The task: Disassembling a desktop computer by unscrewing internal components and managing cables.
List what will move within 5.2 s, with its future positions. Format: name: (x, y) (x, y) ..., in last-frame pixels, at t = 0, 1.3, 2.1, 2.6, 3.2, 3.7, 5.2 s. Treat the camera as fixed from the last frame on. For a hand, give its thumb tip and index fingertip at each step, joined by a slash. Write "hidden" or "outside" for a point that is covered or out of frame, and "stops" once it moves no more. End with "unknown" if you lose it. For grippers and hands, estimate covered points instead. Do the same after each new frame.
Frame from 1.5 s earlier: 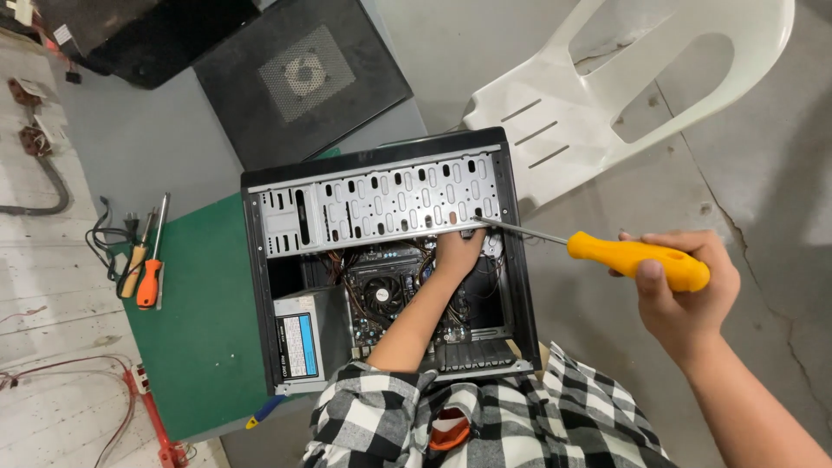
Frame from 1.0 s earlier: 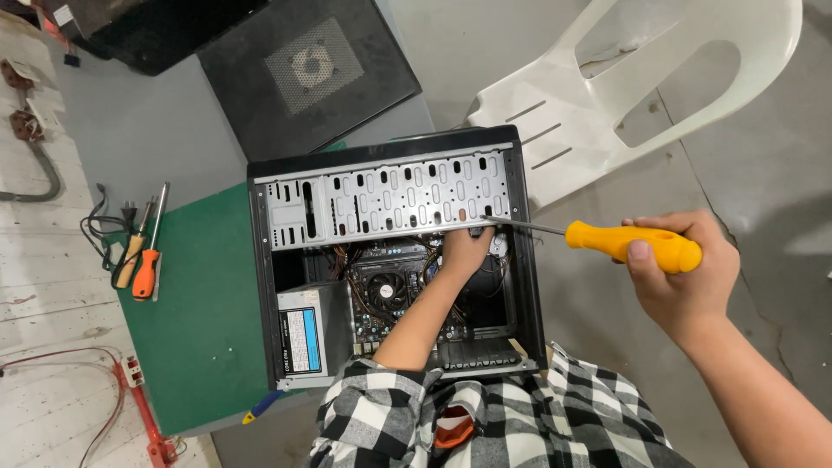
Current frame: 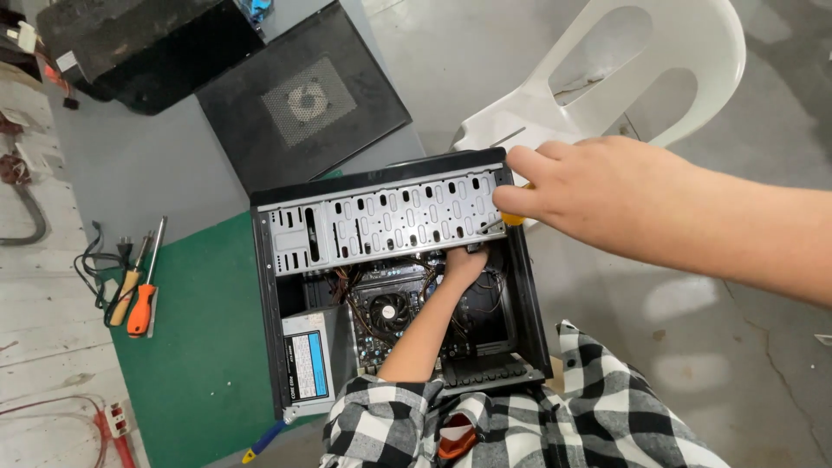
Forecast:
yellow-handled screwdriver: (510, 217) (516, 197) (509, 219) (527, 205) (509, 207) (508, 217) (504, 226)
right hand: (599, 200)/(524, 195) (494, 214)/(552, 165) (628, 190)/(526, 210) (542, 202)/(607, 192) (528, 210)/(551, 197) (548, 206)/(546, 218) (529, 250)/(557, 217)

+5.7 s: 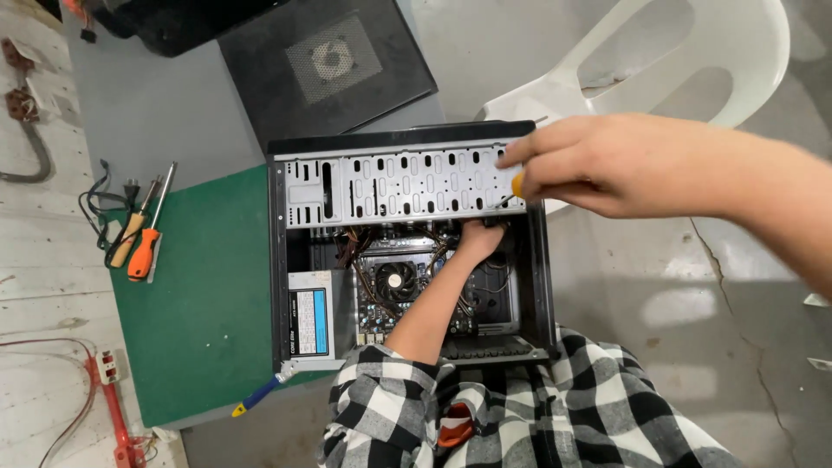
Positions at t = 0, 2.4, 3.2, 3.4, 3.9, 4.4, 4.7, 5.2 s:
yellow-handled screwdriver: (517, 186) (508, 275) (215, 264) (217, 265) (208, 255) (148, 267) (170, 269) (180, 250)
left hand: (507, 218)/(495, 203) (288, 416)/(275, 382) (199, 281)/(191, 268) (203, 278)/(194, 263) (192, 285)/(187, 269) (138, 298)/(124, 285) (146, 300)/(143, 283) (176, 278)/(157, 255)
right hand: (552, 193)/(529, 199) (536, 413)/(526, 363) (366, 365)/(376, 354) (346, 345)/(354, 333) (322, 335)/(335, 326) (317, 328)/(333, 325) (311, 327)/(328, 323) (308, 340)/(323, 315)

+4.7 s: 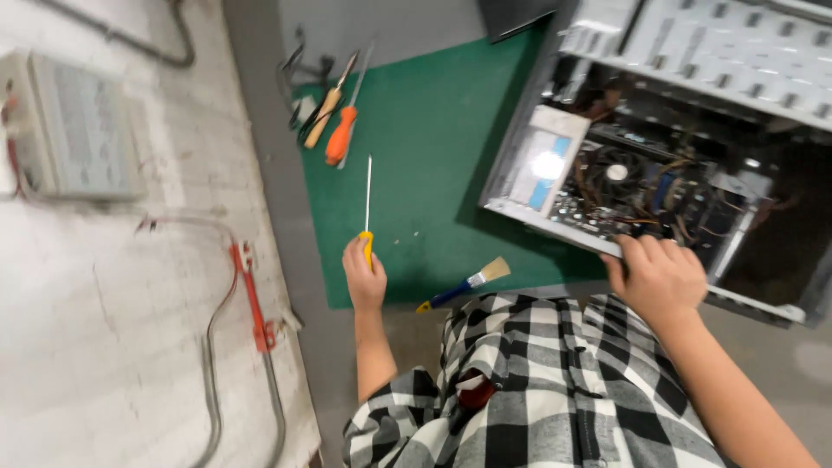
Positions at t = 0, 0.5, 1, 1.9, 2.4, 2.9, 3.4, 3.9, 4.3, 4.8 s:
yellow-handled screwdriver: (367, 224) (383, 200) (371, 211) stops
black SATA data cable: (289, 81) (289, 81) (289, 81) (289, 81) (289, 81) (289, 81) (289, 81) (289, 81) (289, 81) (273, 116)
bundle of multicolored power wires: (585, 172) (585, 172) (585, 172) (626, 202) (682, 156) (653, 186) (645, 180) (637, 169) stops
left hand: (369, 254)/(364, 237) (403, 225)/(387, 202) (564, 190)/(575, 179) (585, 171)/(592, 160) (630, 153)/(624, 147) (567, 156)/(576, 139) (340, 226)/(318, 217) (326, 264)/(320, 254) (293, 153)/(286, 137) (268, 117)/(263, 111)
right hand: (606, 248)/(623, 241) (606, 262)/(623, 231) outside (706, 253)/(709, 243) (752, 188)/(751, 179) (725, 205)/(727, 194) (723, 202)/(741, 166) (571, 241)/(577, 217) (580, 237)/(587, 219) (571, 240)/(584, 217)

